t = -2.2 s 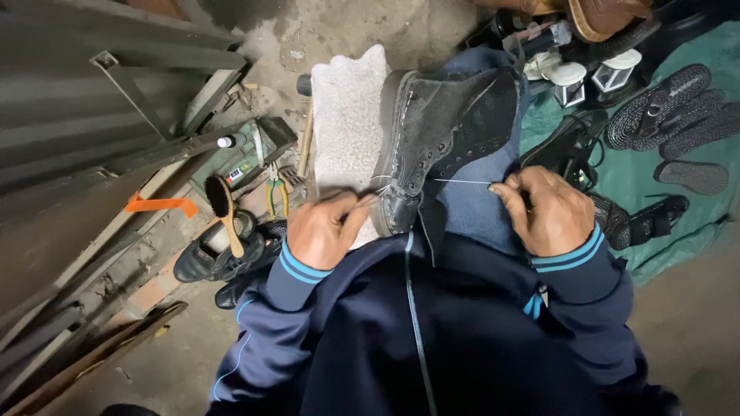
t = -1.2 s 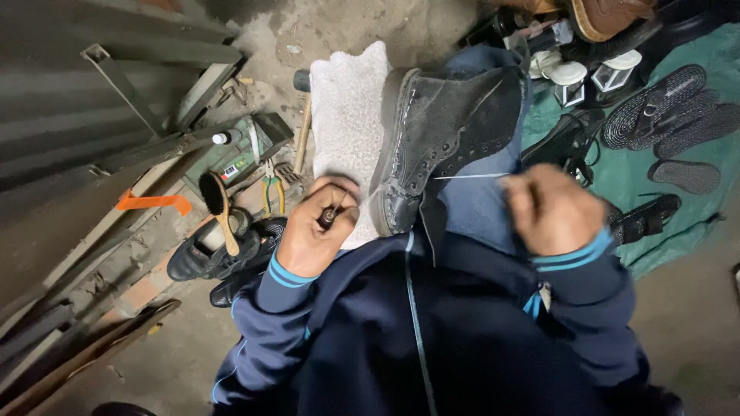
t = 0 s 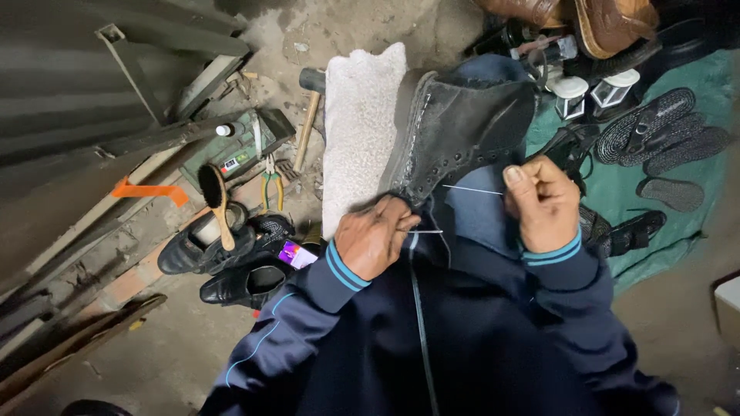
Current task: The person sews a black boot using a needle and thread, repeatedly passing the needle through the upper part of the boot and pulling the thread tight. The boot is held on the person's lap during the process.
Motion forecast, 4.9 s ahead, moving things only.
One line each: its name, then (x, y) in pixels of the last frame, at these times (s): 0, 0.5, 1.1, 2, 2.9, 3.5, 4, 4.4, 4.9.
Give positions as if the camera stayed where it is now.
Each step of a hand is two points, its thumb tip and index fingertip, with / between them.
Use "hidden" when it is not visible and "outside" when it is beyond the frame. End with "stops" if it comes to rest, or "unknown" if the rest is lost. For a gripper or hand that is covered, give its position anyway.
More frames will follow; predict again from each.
sewing awl needle: (416, 232) (341, 212) (383, 205) (389, 212) (385, 199) (385, 200) (377, 197) stops
white thread: (472, 190) (394, 187) (385, 192) (386, 192) (475, 171) (450, 191) (386, 184) stops
left hand: (413, 217)/(405, 221) (353, 214)/(349, 192) (367, 230)/(382, 215) (380, 233)/(395, 224) (378, 214)/(401, 196) (375, 213)/(400, 196) (374, 208)/(389, 193) (377, 205)/(395, 190) (372, 207)/(371, 197)
right hand: (512, 168)/(513, 186) (430, 202)/(432, 177) (432, 199)/(439, 197) (428, 198)/(430, 197) (510, 177)/(510, 177) (494, 190)/(480, 197) (426, 178)/(429, 174) (427, 184)/(423, 185) (438, 181)/(439, 186)

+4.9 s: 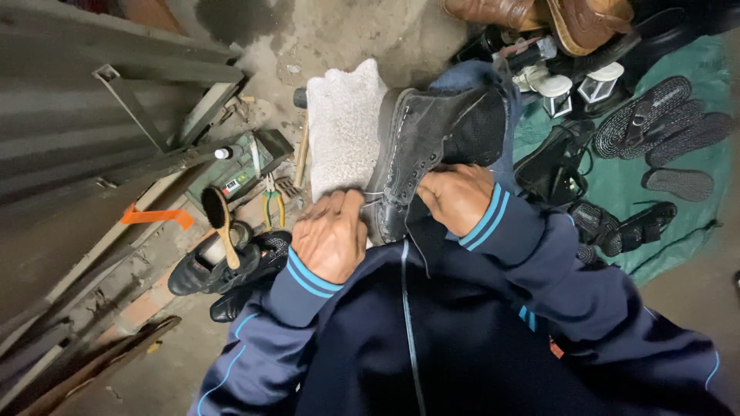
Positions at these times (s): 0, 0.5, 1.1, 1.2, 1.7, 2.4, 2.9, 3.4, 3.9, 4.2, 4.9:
sewing awl needle: (367, 205) (289, 222) (308, 229) (329, 229) (363, 223) (333, 195) (327, 238) (366, 253) stops
white thread: (372, 194) (345, 205) (373, 197) (370, 199) (376, 195) (370, 201) (498, 163) (455, 189) (438, 193) (445, 190) (378, 224)
left hand: (359, 218)/(358, 208) (320, 223)/(272, 238) (344, 221)/(338, 217) (358, 219)/(359, 204) (366, 232)/(353, 251) (355, 200)/(355, 199) (349, 230)/(345, 230) (359, 249)/(363, 241) (352, 248)/(362, 234) (358, 248)/(364, 237) (361, 237)/(345, 257)
right hand: (424, 188)/(425, 192) (422, 182)/(422, 186) (431, 194)/(432, 174) (406, 199)/(410, 173) (400, 185)/(419, 201) (440, 188)/(433, 181) (584, 150)/(612, 136) (484, 194)/(502, 192) (440, 201)/(463, 211) (470, 201)/(484, 203) (438, 188)/(452, 187)

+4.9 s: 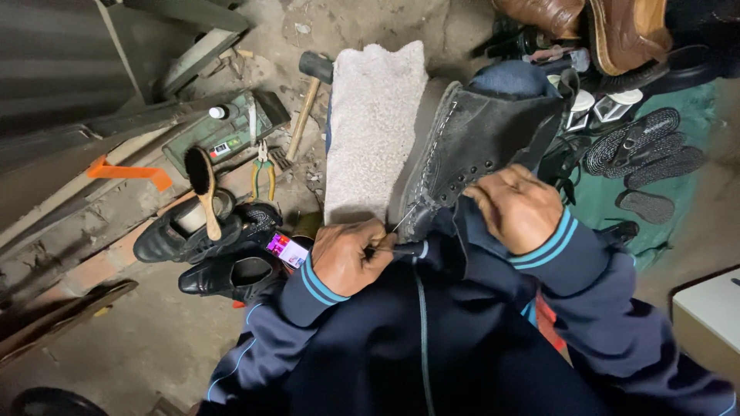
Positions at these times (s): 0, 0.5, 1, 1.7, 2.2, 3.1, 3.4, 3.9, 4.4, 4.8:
black leather boot: (469, 146) (474, 141) (485, 151) (467, 173) (470, 173) (463, 171) stops
sewing awl needle: (386, 250) (372, 235) (370, 234) (389, 232) (391, 235) (394, 233) (385, 223) stops
white thread: (402, 220) (402, 205) (397, 196) (393, 213) (394, 212) (389, 207) (390, 208) (475, 206) (487, 199) (389, 213)
left hand: (387, 232)/(369, 252) (385, 226)/(368, 239) (392, 232)/(367, 229) (372, 264)/(382, 247) (366, 258)/(388, 248) (377, 257)/(379, 268) (377, 236)/(401, 224) (374, 236)/(399, 225) stops
right hand: (467, 189)/(479, 191) (477, 194)/(468, 184) (434, 207)/(432, 197) (432, 221)/(451, 222) (423, 227)/(459, 234) (414, 220)/(433, 233) (455, 212)/(460, 201) (505, 206)/(502, 202) (527, 195)/(526, 190) (468, 201)/(465, 203)

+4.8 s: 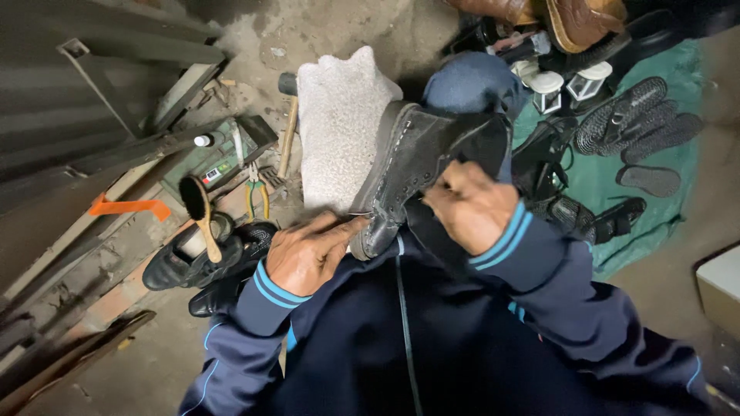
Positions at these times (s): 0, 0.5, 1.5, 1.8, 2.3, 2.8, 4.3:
sewing awl needle: (354, 225) (351, 225) (356, 224) (358, 223) (357, 223) (351, 223) (346, 239)
white thread: (361, 214) (434, 200) (361, 211) (361, 209) stops
left hand: (346, 235)/(365, 224) (351, 233)/(345, 224) (353, 231)/(355, 237) (357, 226)/(359, 226) (355, 229)/(357, 228) (347, 238)/(342, 230) (355, 242)/(354, 244)
right hand: (436, 193)/(433, 195) (475, 206)/(465, 206) (411, 206)/(408, 184) (412, 198)/(405, 194) (415, 195)/(404, 185) (408, 204)/(409, 204) (391, 206)/(400, 204)

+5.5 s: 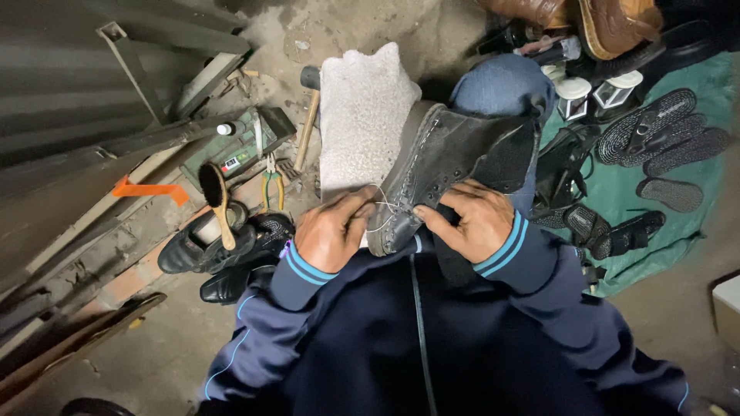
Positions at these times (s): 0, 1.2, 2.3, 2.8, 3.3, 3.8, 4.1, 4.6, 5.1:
sewing awl needle: (372, 203) (377, 266) (381, 266) (365, 237) (317, 203) (371, 228) (371, 228) (374, 232) (381, 225)
white thread: (383, 210) (458, 202) (460, 199) (377, 230) (382, 222) (384, 218) stops
left hand: (369, 209)/(374, 192) (386, 262)/(379, 261) (380, 256)/(366, 267) (355, 248)/(365, 232) (309, 222)/(317, 205) (349, 253)/(365, 240) (348, 249)/(367, 239) (367, 247)/(389, 230) (375, 247)/(390, 234)
right hand: (428, 211)/(428, 196) (460, 209)/(466, 198) (485, 181)/(499, 210) (424, 219)/(428, 201) (408, 207)/(417, 200) (420, 214)/(421, 203) (424, 224)/(421, 209) (420, 221)/(417, 209) (404, 214)/(405, 203)

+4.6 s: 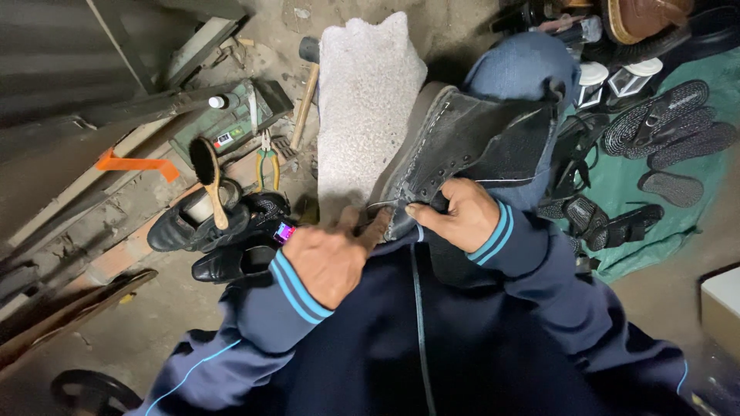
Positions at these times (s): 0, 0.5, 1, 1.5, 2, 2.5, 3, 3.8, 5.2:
black leather boot: (460, 148) (456, 146) (453, 146) (455, 151) (458, 153) (452, 146) (448, 146) (445, 146) (450, 151)
sewing awl needle: (377, 222) (384, 214) (377, 212) (376, 214) (378, 215) (377, 213) (374, 216) (364, 210) (377, 209)
white thread: (382, 205) (383, 201) (511, 179) (455, 194) (466, 190) (383, 199) stops
left hand: (369, 237)/(393, 220) (376, 237)/(392, 223) (365, 232)/(394, 203) (363, 227)/(391, 211) (365, 227)/(397, 211) (368, 228)/(396, 209) (369, 231)/(393, 216) (381, 221)/(391, 209) (384, 215)/(365, 215)
right hand: (422, 209)/(421, 196) (408, 202)/(409, 190) (593, 174)/(615, 163) (459, 214)/(456, 175) (494, 196)/(497, 188) (460, 172)/(459, 161) (416, 177)/(410, 157) (434, 182)/(427, 172) (432, 189)/(424, 186)

